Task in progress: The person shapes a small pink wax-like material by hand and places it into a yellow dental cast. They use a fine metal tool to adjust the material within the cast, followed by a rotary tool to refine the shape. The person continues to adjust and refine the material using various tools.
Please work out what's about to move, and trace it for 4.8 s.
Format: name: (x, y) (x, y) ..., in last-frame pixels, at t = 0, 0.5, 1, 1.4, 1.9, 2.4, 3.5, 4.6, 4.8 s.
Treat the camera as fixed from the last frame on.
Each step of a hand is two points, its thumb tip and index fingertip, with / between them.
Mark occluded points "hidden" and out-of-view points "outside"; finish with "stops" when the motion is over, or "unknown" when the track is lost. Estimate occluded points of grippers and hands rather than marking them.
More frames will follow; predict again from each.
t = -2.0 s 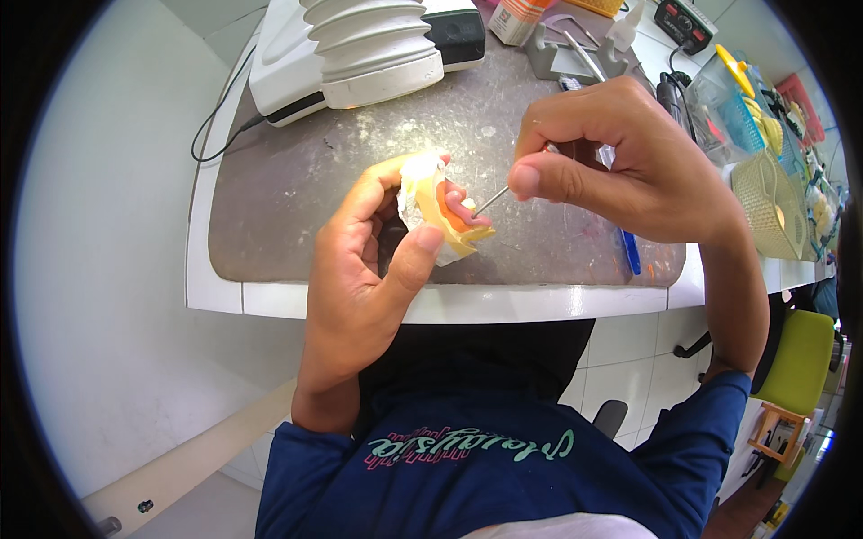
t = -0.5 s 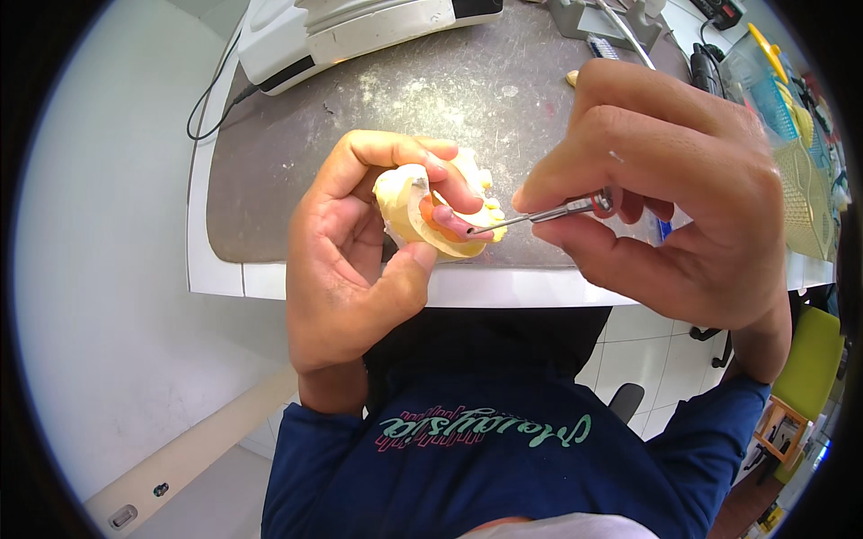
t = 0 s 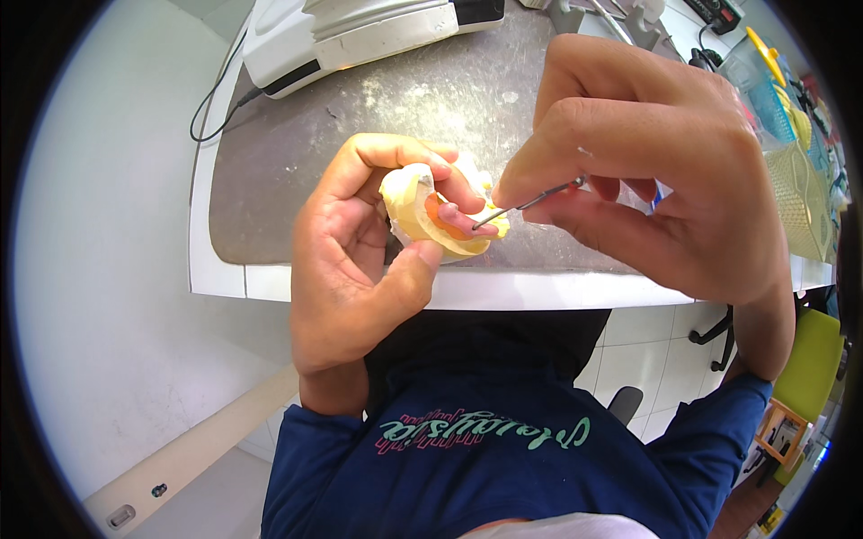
yellow dental cast: (440, 213) (439, 209) (452, 206) (464, 203) (464, 169) (464, 169) (462, 213) (478, 210) (474, 209)
small metal screwdriver: (533, 202) (532, 183) (537, 159) (542, 167) (606, 198) (699, 181) (521, 138) (540, 135) (538, 137)
left hand: (428, 248)/(431, 161) (438, 244)/(435, 158) (459, 241)/(436, 158) (474, 246)/(442, 172) (514, 242)/(470, 197) (471, 280)/(443, 243) (467, 243)/(427, 125) (499, 236)/(418, 89) (499, 234)/(413, 88)
right hand: (539, 207)/(523, 190) (526, 216)/(538, 181) (531, 168)/(556, 160) (541, 186)/(526, 161) (582, 226)/(583, 180) (731, 211)/(700, 155) (514, 125)/(514, 114) (513, 105)/(605, 137) (515, 118)/(596, 142)

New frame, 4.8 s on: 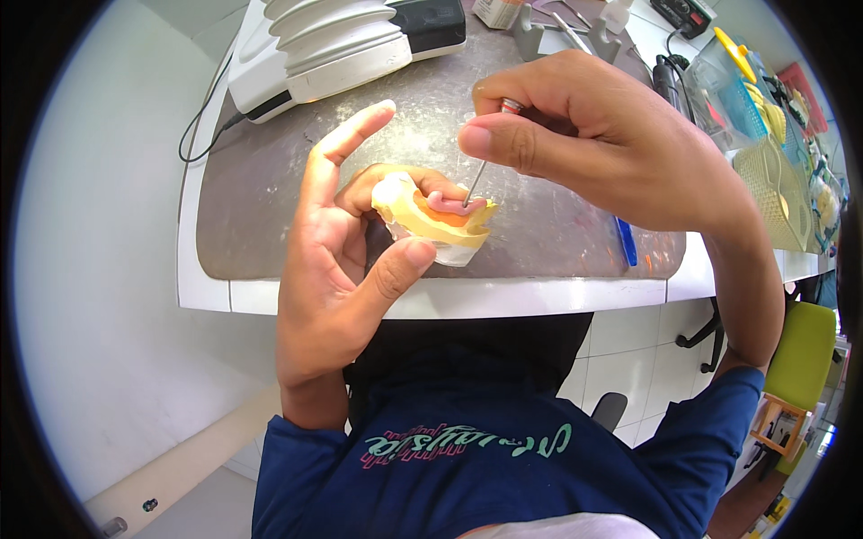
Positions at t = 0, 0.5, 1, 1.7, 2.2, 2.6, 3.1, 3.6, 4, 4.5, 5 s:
yellow dental cast: (431, 224) (431, 222) (426, 218) (427, 220) (427, 219) (424, 216) stops
small metal screwdriver: (488, 154) (488, 158) (482, 146) (486, 149) (487, 146) (482, 147) (472, 136) (466, 138) (464, 138) (471, 146) (476, 132)
left hand: (451, 244)/(379, 113) (450, 243)/(373, 112) (434, 232)/(371, 115) (434, 237)/(377, 113) (437, 240)/(376, 115) (426, 228)/(375, 116) (406, 214)/(367, 114) (408, 214)/(365, 112) (408, 222)/(361, 110) (420, 231)/(354, 112) (414, 221)/(365, 112)
right hand: (463, 138)/(546, 154) (455, 143)/(516, 146) (481, 162)/(484, 139) (465, 140)/(504, 139) (485, 129)/(523, 139) (479, 150)/(513, 146) (469, 132)/(507, 137) (461, 134)/(495, 132) (457, 160)/(489, 147) (446, 136)/(487, 138) (478, 130)/(491, 123)

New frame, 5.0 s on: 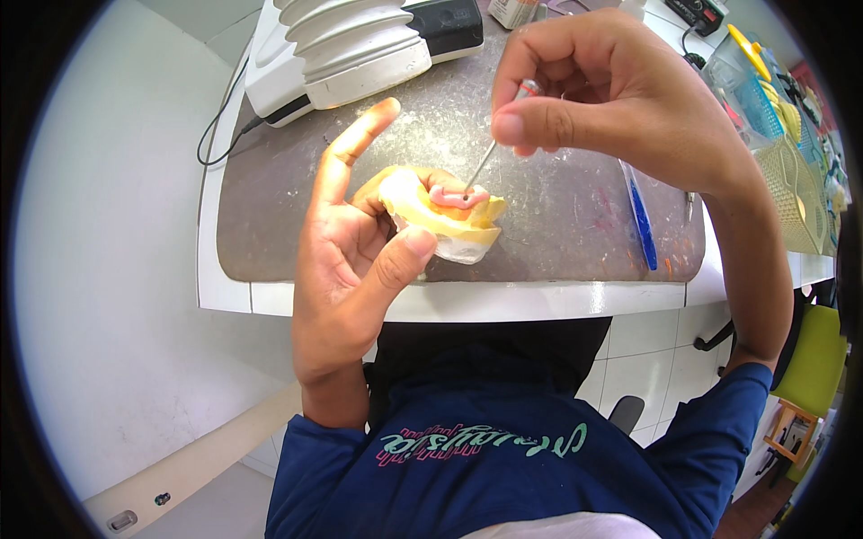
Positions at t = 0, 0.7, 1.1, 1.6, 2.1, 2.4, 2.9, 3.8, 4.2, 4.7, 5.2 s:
yellow dental cast: (441, 217) (437, 197) (459, 182) (456, 184) (456, 184) (459, 185) (444, 216) (436, 224) stops
small metal screwdriver: (498, 137) (503, 118) (523, 155) (559, 151) (534, 188) (520, 220) (490, 188) (502, 157) (513, 167) stops
left hand: (436, 227)/(384, 116) (417, 204)/(418, 151) (446, 238)/(449, 199) (453, 224)/(449, 211) (463, 222)/(451, 213) (465, 229)/(453, 212) (467, 238)/(420, 165) (434, 230)/(389, 121) (425, 207)/(402, 122) stops
right hand: (500, 136)/(512, 127) (530, 118)/(518, 105) (547, 164)/(550, 145) (558, 159)/(562, 149) (565, 196)/(548, 170) (553, 217)/(527, 199) (505, 193)/(499, 166) (499, 174)/(512, 162) (499, 183)/(507, 169) (511, 181)/(525, 161) (504, 161)/(533, 158)

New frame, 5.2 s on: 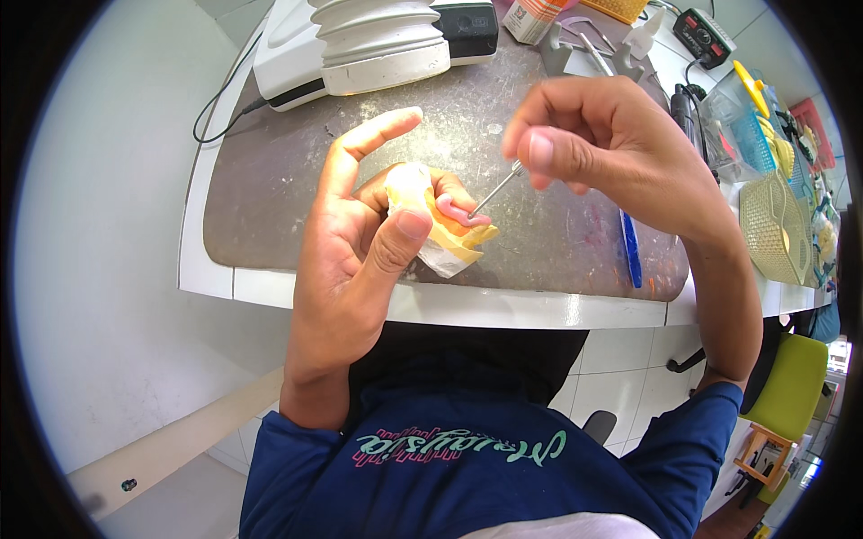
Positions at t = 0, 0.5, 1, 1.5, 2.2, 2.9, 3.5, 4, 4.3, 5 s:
yellow dental cast: (440, 222) (440, 221) (441, 222) (443, 223) (442, 224) (486, 184) (460, 158) (452, 174) (442, 210) (459, 208)
small metal screwdriver: (512, 174) (529, 154) (524, 176) (521, 178) (514, 181) (560, 180) (595, 169) (578, 175) (551, 187) (549, 193)
silver craft knife: (596, 54) (596, 54) (596, 54) (596, 54) (596, 54) (596, 54) (596, 54) (596, 54) (596, 54) (608, 74)
left hand: (433, 205)/(406, 117) (437, 208)/(404, 117) (437, 208)/(400, 113) (441, 209)/(406, 117) (438, 205)/(404, 118) (519, 186)/(477, 124) (475, 187)/(472, 110) (468, 213)/(463, 97) (473, 253)/(421, 149) (511, 259)/(461, 151)
right hand: (508, 169)/(533, 169) (540, 160)/(547, 150) (535, 172)/(529, 167) (525, 180)/(522, 172) (512, 197)/(528, 189) (574, 184)/(585, 175) (598, 172)/(609, 162) (590, 173)/(594, 161) (562, 194)/(567, 180) (631, 111)/(632, 86)

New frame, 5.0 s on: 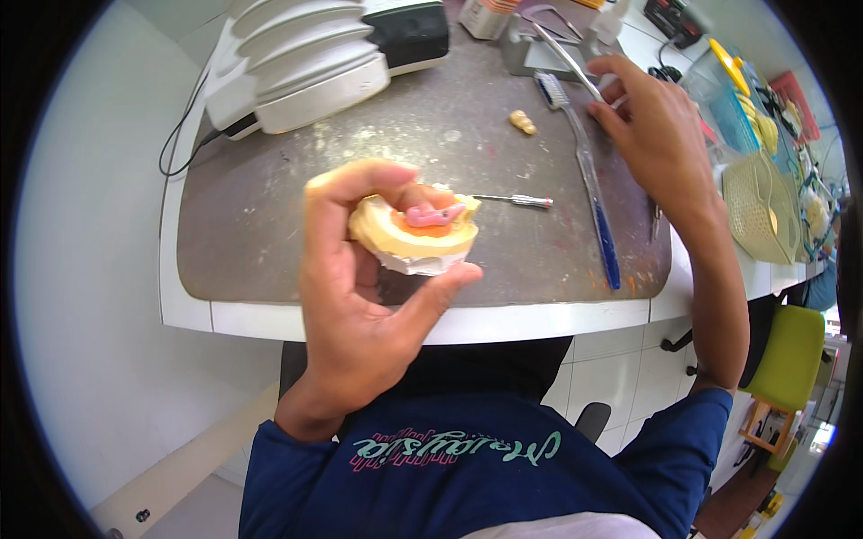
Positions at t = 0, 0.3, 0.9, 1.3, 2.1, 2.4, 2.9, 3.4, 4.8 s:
yellow dental cast: (415, 230) (425, 235) (431, 245) (431, 248) (426, 248) (426, 249) (426, 253) (423, 247) (417, 254)
silver craft knife: (572, 65) (682, 109) (627, 256) (606, 259) (584, 307) (590, 295) (575, 320) (584, 298) (537, 319)
left hand: (476, 276)/(410, 172) (482, 283)/(429, 189) (486, 290)/(434, 209) (486, 288)/(440, 218) (479, 283)/(441, 214) (479, 286)/(438, 214) (485, 289)/(439, 215) (481, 289)/(431, 207) (482, 292)/(413, 205)
right hand: (600, 100)/(599, 74) (678, 103)/(662, 84) (513, 244)/(545, 220) (502, 248)/(543, 220) (487, 277)/(522, 239) (496, 272)/(528, 233) (483, 281)/(521, 246) (490, 278)/(525, 237) (468, 285)/(516, 279)

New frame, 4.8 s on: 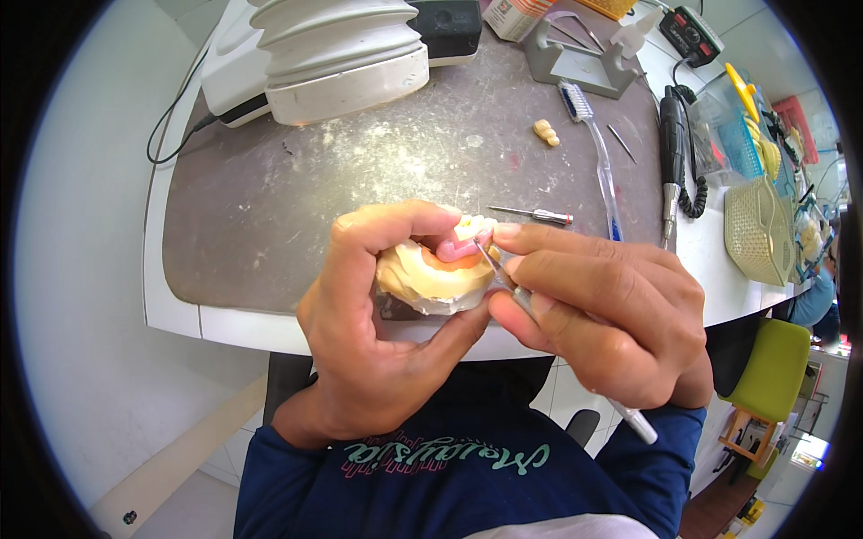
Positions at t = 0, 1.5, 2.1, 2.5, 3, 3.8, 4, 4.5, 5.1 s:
small metal screwdriver: (533, 214) (533, 214) (536, 214) (543, 249) (508, 261) (520, 238) (504, 253) (536, 235) (537, 247)
silver craft knife: (566, 345) (630, 156) (501, 142) stops
left hand: (499, 308)/(436, 214) (476, 304)/(438, 235) (470, 305)/(423, 224) (472, 303)/(441, 218) (472, 306)/(447, 221) (478, 315)/(430, 150) (480, 313)/(431, 148) (477, 309)/(433, 137) (479, 310)/(435, 138)
right hand: (489, 303)/(550, 304) (617, 196)/(620, 164) (567, 213)/(562, 191) (567, 251)/(563, 218) (538, 267)/(539, 221) (511, 249)/(546, 223) (528, 257)/(549, 219) (545, 238)/(574, 213) (531, 260)/(558, 223)

